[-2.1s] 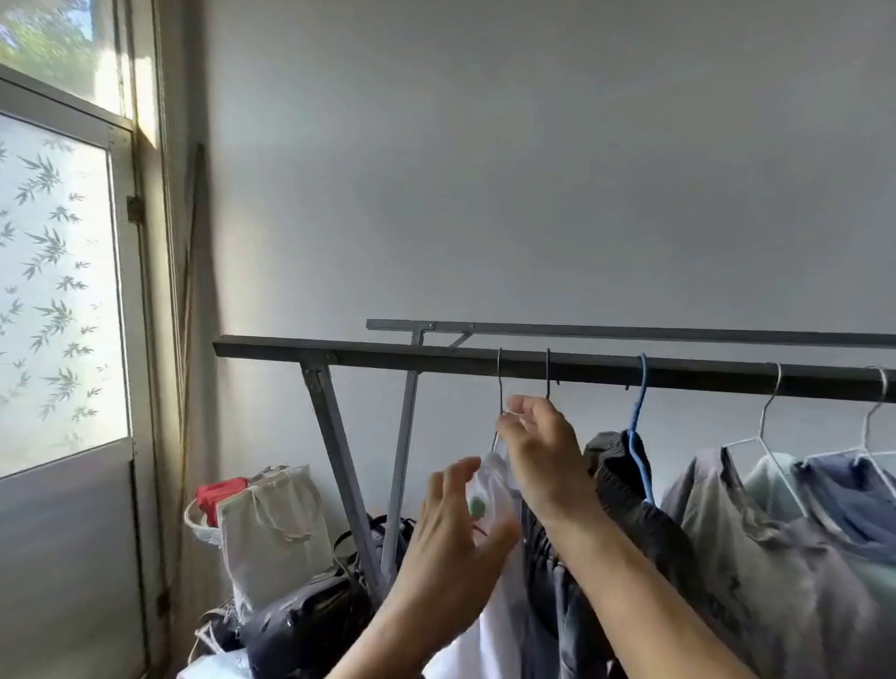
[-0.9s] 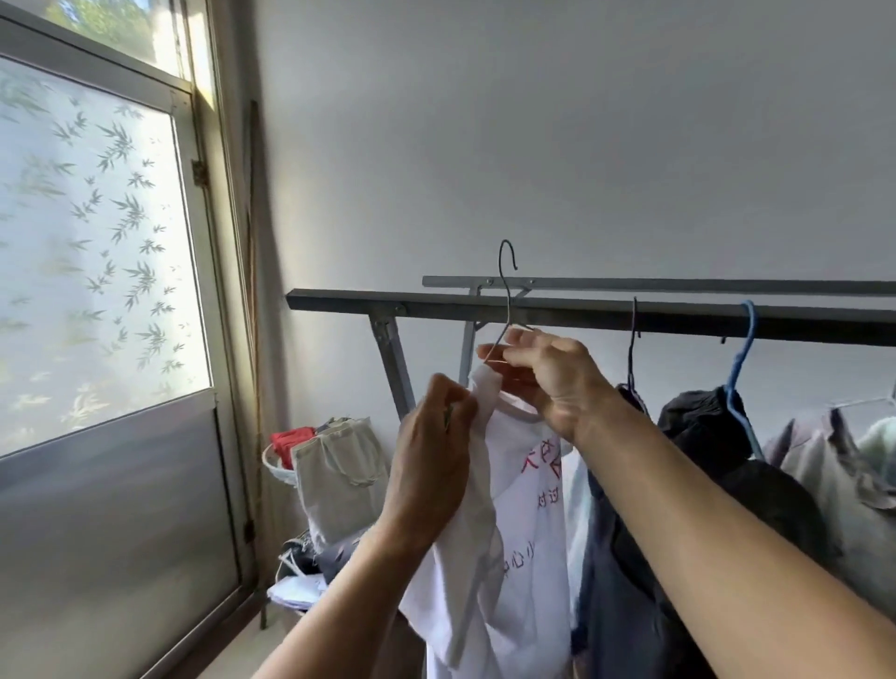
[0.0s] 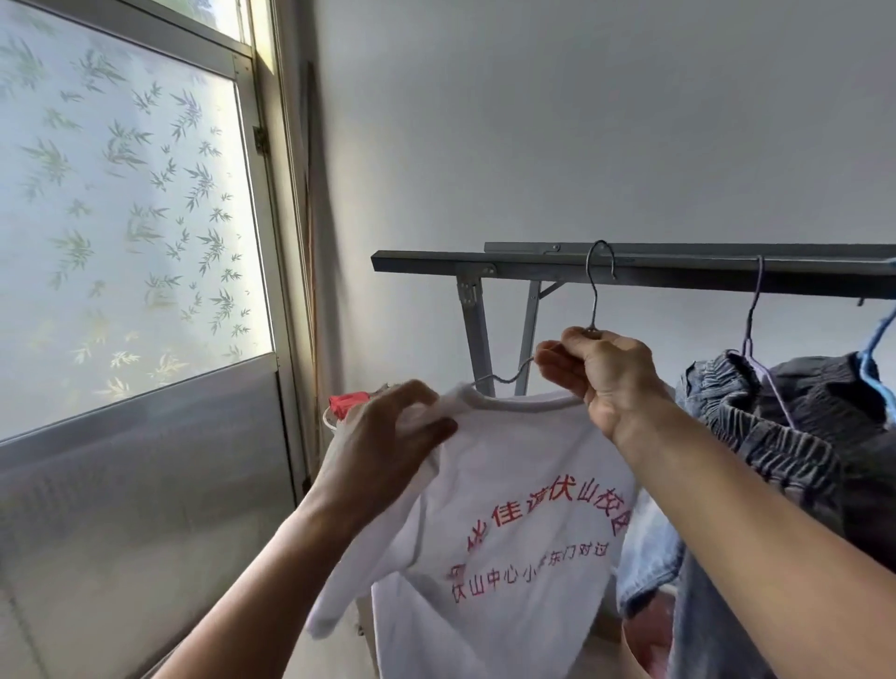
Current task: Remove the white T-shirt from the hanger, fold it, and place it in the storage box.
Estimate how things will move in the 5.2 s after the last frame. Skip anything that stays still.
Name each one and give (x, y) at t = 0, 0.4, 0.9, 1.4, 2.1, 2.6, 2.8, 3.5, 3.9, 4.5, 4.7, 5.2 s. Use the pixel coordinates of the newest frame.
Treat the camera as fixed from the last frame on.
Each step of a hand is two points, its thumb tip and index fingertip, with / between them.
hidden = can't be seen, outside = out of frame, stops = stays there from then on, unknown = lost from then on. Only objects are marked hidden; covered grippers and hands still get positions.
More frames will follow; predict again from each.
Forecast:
white T-shirt with red lettering: (497, 546) (476, 562) (435, 563) (469, 569) (428, 541) (417, 548) (448, 555) (485, 580) (418, 581) (424, 574) (423, 596) (417, 608)
white wire hanger: (581, 371) (568, 385) (606, 415) (594, 424) (674, 357) (635, 376) (632, 366) stops
left hand: (457, 417)/(444, 407) (400, 405)/(426, 413) (383, 408)/(390, 443) (456, 396)/(456, 425) (415, 411)/(427, 432) (424, 397)/(434, 406) (433, 398)/(442, 410) (338, 378)/(350, 389) (313, 381)/(311, 382) (294, 436)/(299, 416) (285, 378)/(293, 417) (253, 441)/(271, 420)
right hand: (556, 332)/(557, 333) (571, 356)/(576, 347) (587, 352)/(564, 387) (580, 360)/(552, 396) (675, 309)/(642, 317) (636, 347)/(639, 356) (516, 375)/(528, 386) (541, 397)/(543, 438) (562, 417)/(548, 435) (557, 426)/(555, 445) (562, 414)/(555, 450) (528, 443)/(532, 437)

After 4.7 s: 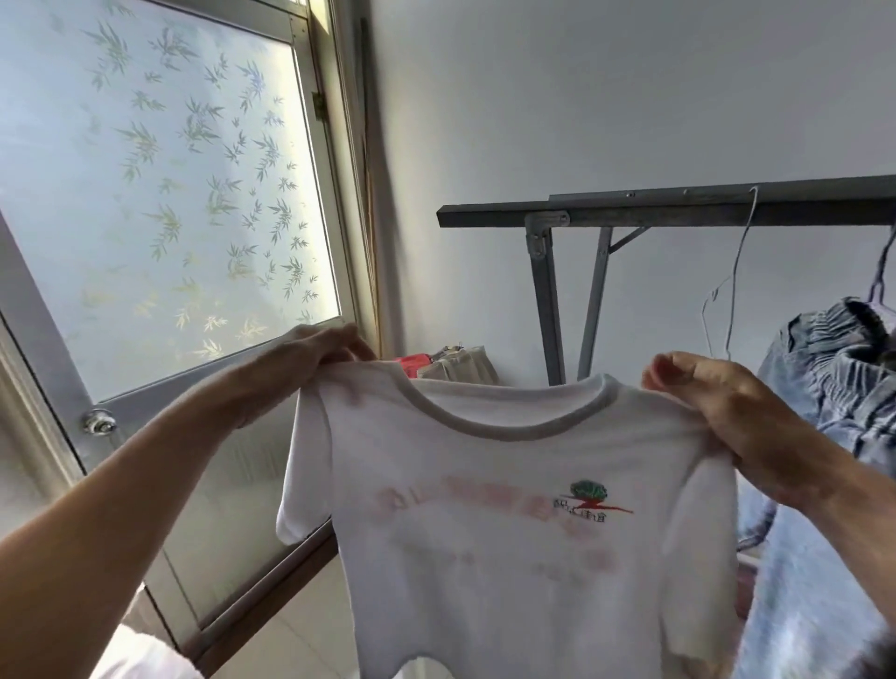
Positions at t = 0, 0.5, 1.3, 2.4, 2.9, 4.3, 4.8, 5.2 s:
white T-shirt with red lettering: (504, 532) (498, 541) (489, 534) (540, 642) (553, 668) (519, 567) (518, 599) (554, 587)
left hand: (366, 329)/(374, 365) (342, 385)/(356, 367) (330, 375)/(332, 388) (504, 477)/(509, 495) (502, 470)/(534, 492) (525, 381)/(528, 421) (550, 368)/(516, 407) (421, 438)/(524, 478)
right hand: (650, 362)/(641, 399) (616, 388)/(616, 386) (585, 396)/(590, 410) (515, 469)/(509, 487) (520, 501)/(525, 511) (607, 440)/(601, 451) (520, 568)/(523, 523) (550, 517)/(546, 496)

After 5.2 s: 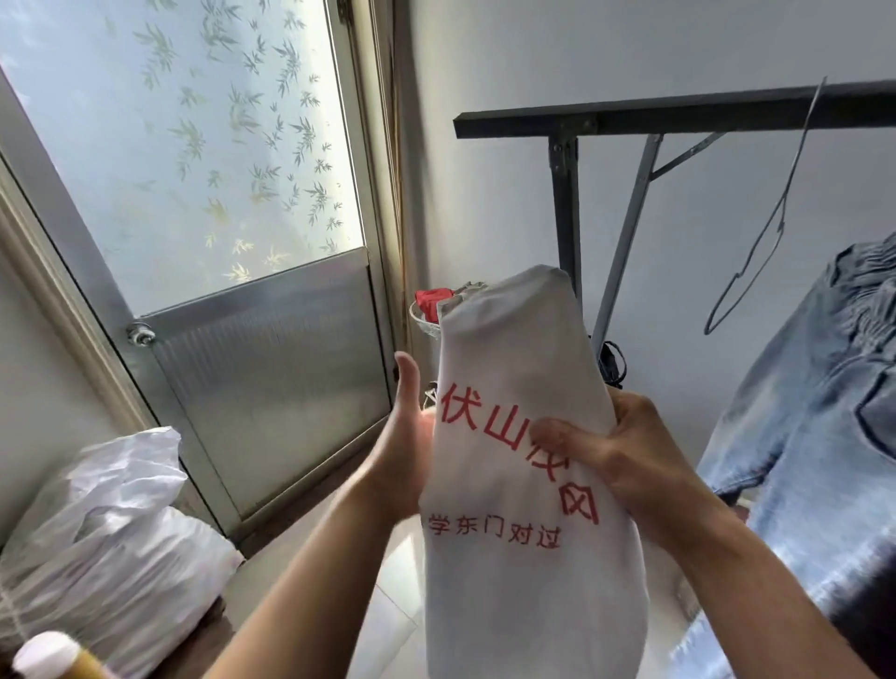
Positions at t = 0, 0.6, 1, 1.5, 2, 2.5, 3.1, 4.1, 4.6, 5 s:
white T-shirt with red lettering: (529, 490) (517, 515) (519, 498) (527, 482) (530, 503) (534, 491) (472, 482) (530, 591) outside outside
left hand: (412, 347)/(515, 394) (496, 429)/(488, 385) (478, 372)/(469, 386) (471, 409)/(482, 416) (475, 427)/(461, 351) (453, 450)/(475, 389) (397, 360)/(429, 401) (482, 562)/(482, 576) outside outside
right hand: (531, 427)/(531, 408) (548, 445)/(549, 386) (567, 395)/(555, 388) (645, 355)/(561, 382) (585, 411)/(577, 425) (593, 401)/(581, 413) (585, 388)/(591, 363) (568, 560)/(556, 567) outside unknown

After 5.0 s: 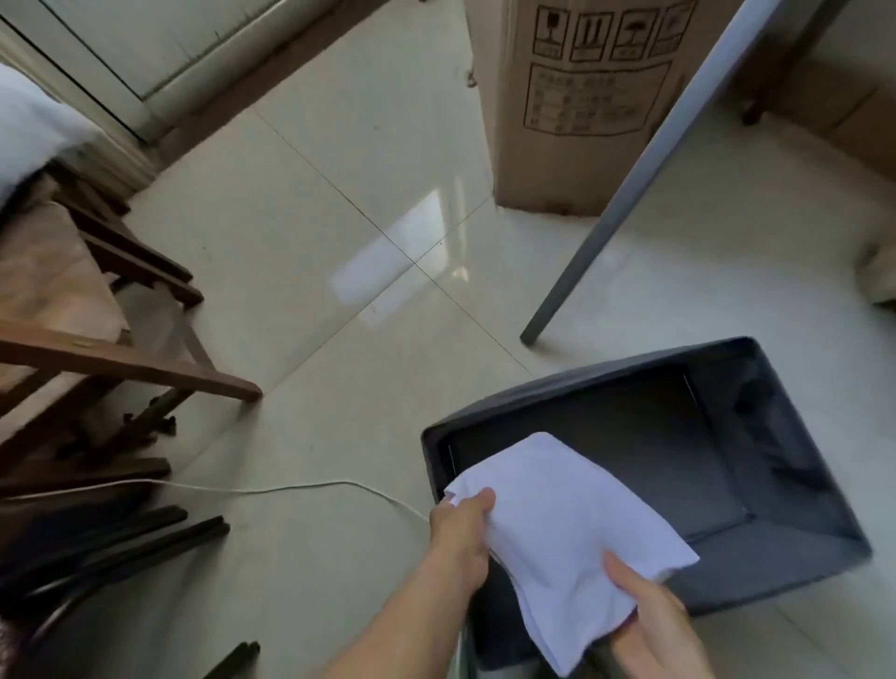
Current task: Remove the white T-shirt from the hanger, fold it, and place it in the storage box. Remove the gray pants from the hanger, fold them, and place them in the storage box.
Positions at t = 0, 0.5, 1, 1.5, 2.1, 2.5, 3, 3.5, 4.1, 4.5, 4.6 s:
white T-shirt with red lettering: (567, 539) (516, 474) (536, 540) (536, 540) hidden hidden hidden hidden hidden hidden hidden
left hand: (499, 500)/(484, 493) (477, 459)/(465, 455) (524, 427)/(534, 421) unknown

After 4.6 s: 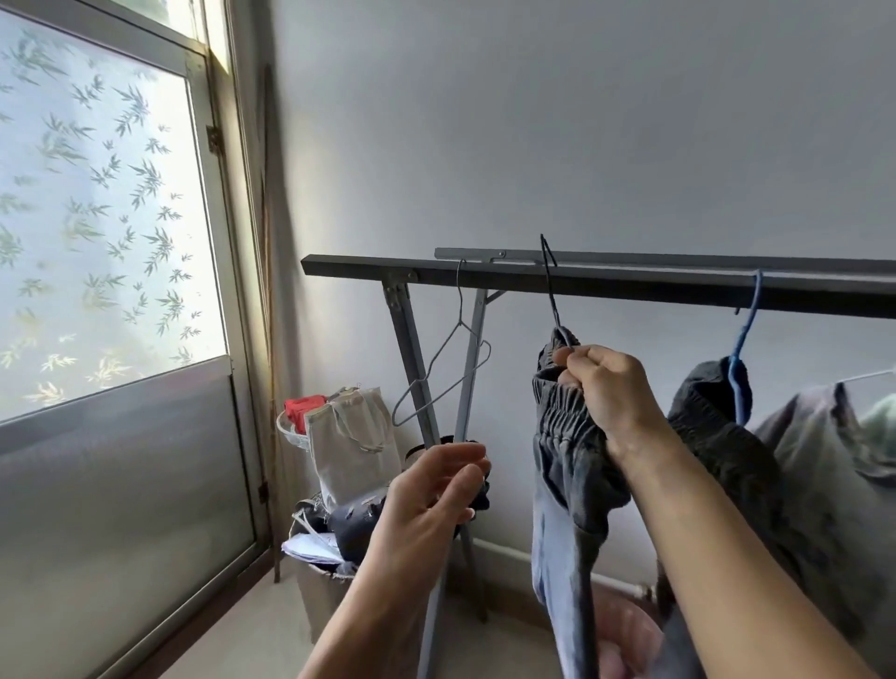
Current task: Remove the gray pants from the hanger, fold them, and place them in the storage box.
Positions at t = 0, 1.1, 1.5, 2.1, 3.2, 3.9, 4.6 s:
gray pants with cartoon figures: (570, 497) (503, 663) (392, 660) (338, 629) outside (304, 648) (327, 665)
dark purple wire hanger: (563, 339) (455, 451) (332, 453) (366, 400) (492, 481) (525, 378) (509, 446)
left hand: (475, 469)/(489, 453) (427, 444)/(414, 461) (304, 435)/(287, 467) (220, 415)/(240, 436) (271, 524)/(270, 543) (312, 536)/(303, 518) (325, 485)/(323, 481)
right hand: (571, 357)/(555, 363) (552, 483)/(514, 477) (540, 514)/(525, 509) (468, 534)/(505, 533) (505, 349)/(508, 360) (557, 329)/(547, 319) (534, 383)/(559, 353)

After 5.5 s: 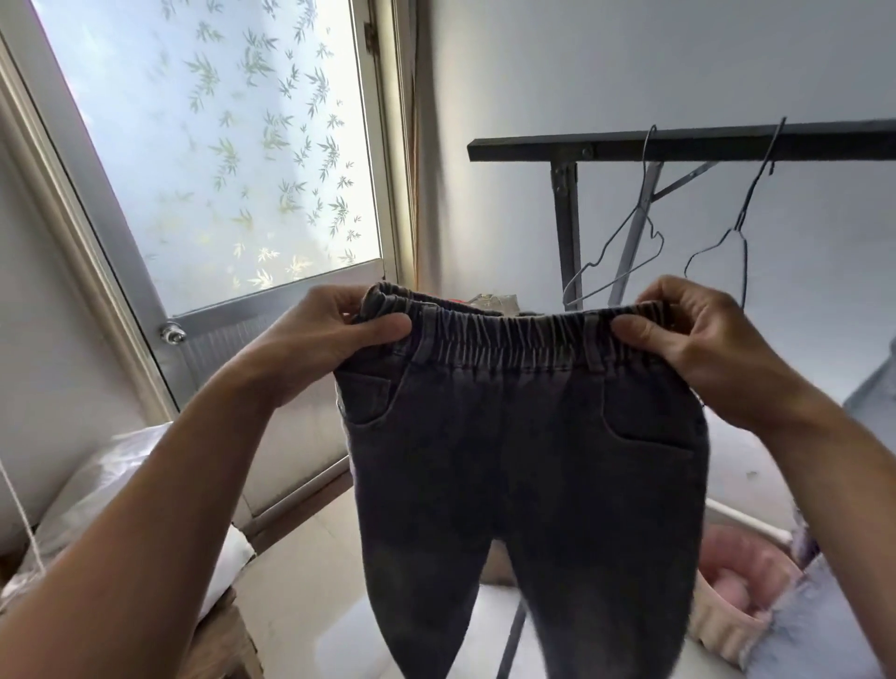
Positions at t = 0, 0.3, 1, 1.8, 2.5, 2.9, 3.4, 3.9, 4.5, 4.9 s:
gray pants with cartoon figures: (518, 476) (526, 518) (557, 507) (535, 479) (566, 509) (575, 473) (604, 470) (582, 481) (511, 498) (506, 521)
left hand: (409, 325)/(421, 319) (432, 362)/(439, 367) (539, 349)/(538, 362) (550, 324)/(547, 324) (488, 398)/(481, 370) (448, 433)/(470, 457) (467, 426)/(496, 435) (479, 448)/(479, 436) (429, 414)/(448, 396) (429, 411)/(438, 394)
right hand: (609, 320)/(631, 326) (600, 379)/(603, 386) (543, 360)/(556, 342) (597, 390)/(590, 351) (629, 348)/(585, 342) (689, 326)/(629, 335) (730, 318)/(661, 317) (698, 332)/(652, 326) (621, 387)/(573, 383) (572, 424)/(544, 393)

